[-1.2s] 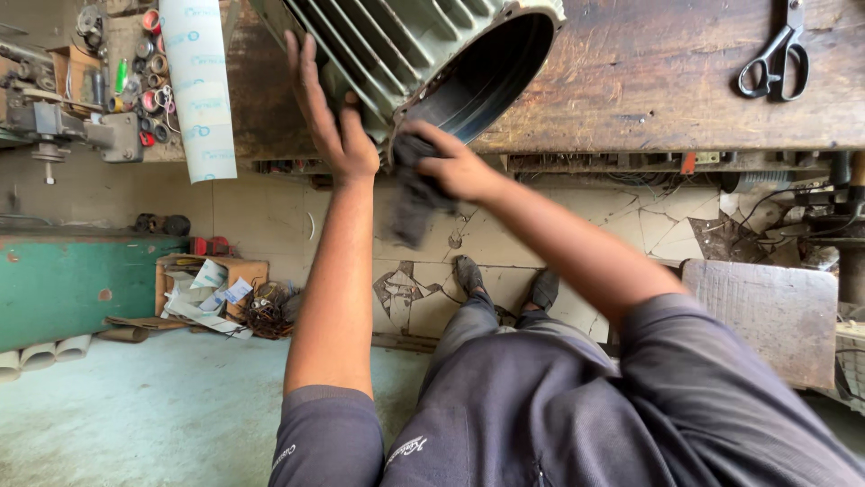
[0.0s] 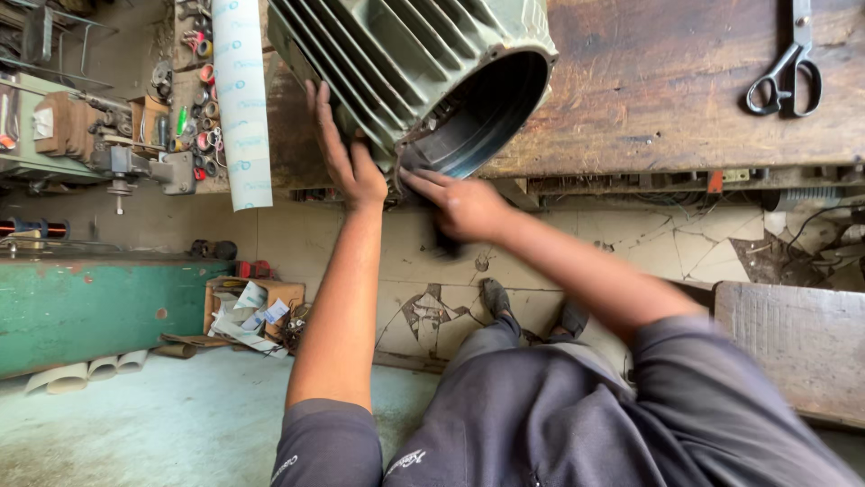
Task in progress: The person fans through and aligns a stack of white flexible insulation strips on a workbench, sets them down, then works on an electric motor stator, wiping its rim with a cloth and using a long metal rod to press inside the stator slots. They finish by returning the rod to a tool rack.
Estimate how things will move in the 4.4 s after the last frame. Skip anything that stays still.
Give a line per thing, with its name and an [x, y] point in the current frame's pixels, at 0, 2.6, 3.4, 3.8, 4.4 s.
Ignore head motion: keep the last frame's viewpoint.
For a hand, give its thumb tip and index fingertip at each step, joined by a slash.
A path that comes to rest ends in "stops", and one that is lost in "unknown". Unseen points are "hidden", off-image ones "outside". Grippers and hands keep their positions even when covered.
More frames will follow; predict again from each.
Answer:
dark wiping cloth: [430, 203] hidden outside outside hidden
long metal rod: hidden hidden hidden [661, 217] [567, 233]
left hand: [351, 130]/[322, 84] outside [667, 136]/[664, 86] [676, 129]/[678, 76] [548, 265]/[542, 257]
right hand: [436, 187]/[421, 146] [655, 270]/[664, 267] [703, 105]/[722, 105] [640, 226]/[650, 241] [527, 303]/[537, 297]

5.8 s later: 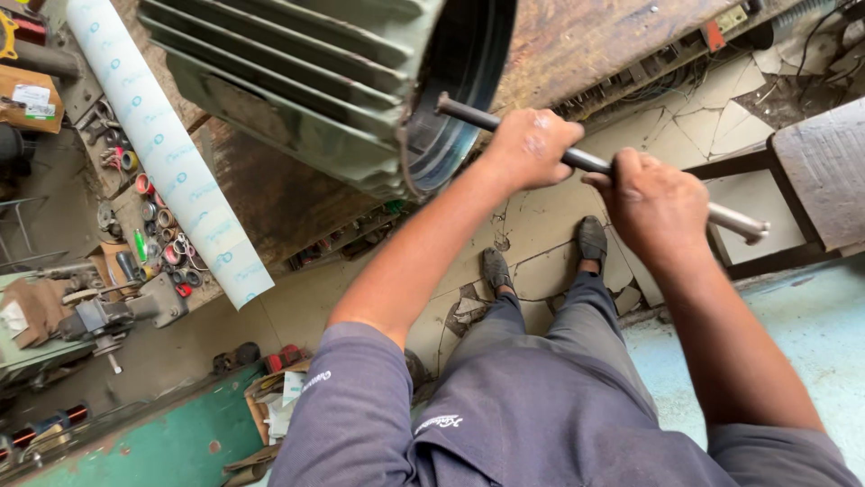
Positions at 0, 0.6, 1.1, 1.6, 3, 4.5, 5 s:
long metal rod: [601, 168] [581, 167] [577, 169] [556, 162] [584, 182] [558, 169] [564, 188]
left hand: [564, 168]/[563, 151] [453, 184]/[424, 198] [454, 179]/[420, 198] [452, 175]/[422, 193] [513, 185]/[531, 144] [394, 174]/[369, 172] [394, 175]/[370, 174]
right hand: [590, 182]/[626, 177] [578, 176]/[613, 184] [553, 164]/[590, 173] [553, 176]/[587, 188] [566, 187]/[608, 196] [604, 178]/[571, 191] [590, 181]/[558, 195]

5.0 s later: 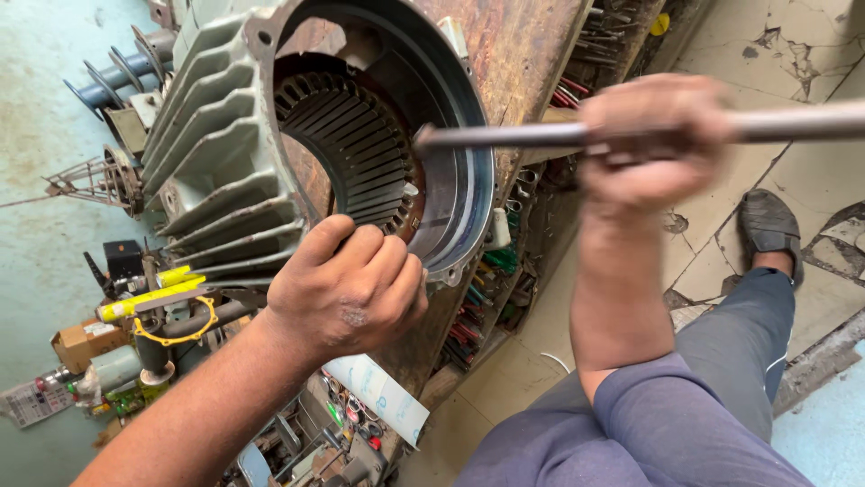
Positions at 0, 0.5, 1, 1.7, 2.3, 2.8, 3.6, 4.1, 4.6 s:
long metal rod: [649, 131] [630, 113] [603, 104] [599, 65] [588, 33] [576, 26] [545, 15] [552, 22] [537, 11]
right hand: [678, 94]/[649, 146] [628, 97]/[615, 146] [621, 75]/[607, 128] [607, 33]/[602, 96] outside/[602, 63] outside/[617, 31] outside/[614, 15] outside/[620, 23] outside/[600, 20]

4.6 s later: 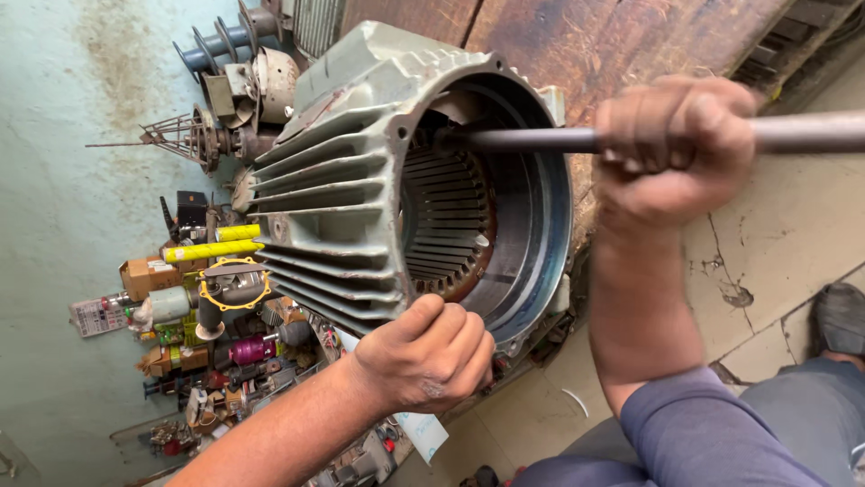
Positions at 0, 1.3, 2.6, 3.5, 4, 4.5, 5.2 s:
long metal rod: [655, 138] [640, 181] [650, 290] [689, 332] [695, 328] [696, 300] [718, 272]
left hand: [476, 347]/[446, 349] [518, 357]/[514, 329] [525, 345]/[487, 375] [526, 367]/[526, 333] [529, 358]/[522, 330] [535, 364]/[523, 332] [543, 371]/[525, 336]
right hand: [762, 113]/[719, 160] [693, 182]/[667, 216] [668, 325]/[657, 331] [677, 361]/[679, 361] [701, 351]/[689, 355] [735, 313]/[709, 330] [714, 276]/[678, 303]

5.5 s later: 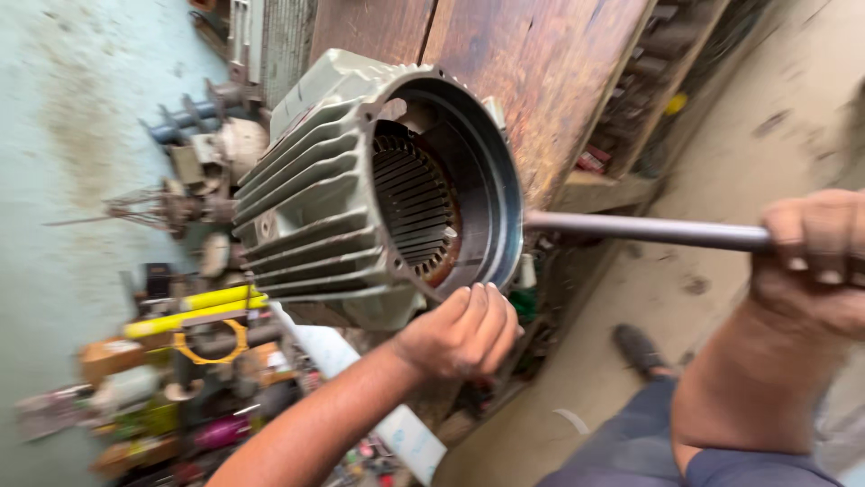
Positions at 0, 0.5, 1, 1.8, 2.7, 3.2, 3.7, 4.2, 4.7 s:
green finned motor stator housing: [378, 189] [378, 189] [378, 189] [411, 200] [388, 216] [332, 174] [356, 156] [361, 162] [390, 147]
long metal rod: [703, 233] [767, 76] [593, 11] outside stops
left hand: [511, 322]/[489, 296] [488, 362]/[464, 344] [318, 337]/[296, 338] [341, 312]/[341, 285] [384, 362]/[391, 340] [434, 283]/[419, 304] [280, 237]/[303, 239] [282, 251]/[308, 232] [366, 313]/[372, 287]
right hand: outside/[842, 268] [670, 111]/[703, 135] [562, 40]/[518, 19] outside [324, 7]/[354, 47] unknown

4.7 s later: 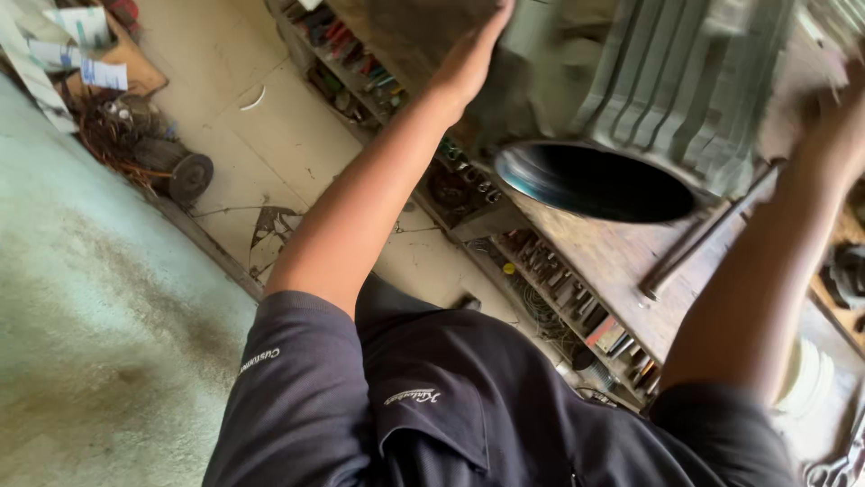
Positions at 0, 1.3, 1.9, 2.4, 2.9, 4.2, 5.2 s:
green finned motor stator housing: [635, 101] [623, 88] [599, 55] [557, 50] [621, 65] stops
long metal rod: [710, 230] [710, 230] [710, 230] [710, 230] [686, 248] [609, 467] [591, 288]
left hand: [505, 9]/[512, 1] [506, 89]/[516, 94] [498, 14]/outside [436, 69]/[439, 58] [471, 168]/[457, 145] [572, 389]/[586, 366] [493, 128]/[523, 128]
right hand: [808, 83]/outside [805, 151]/[807, 133] unknown

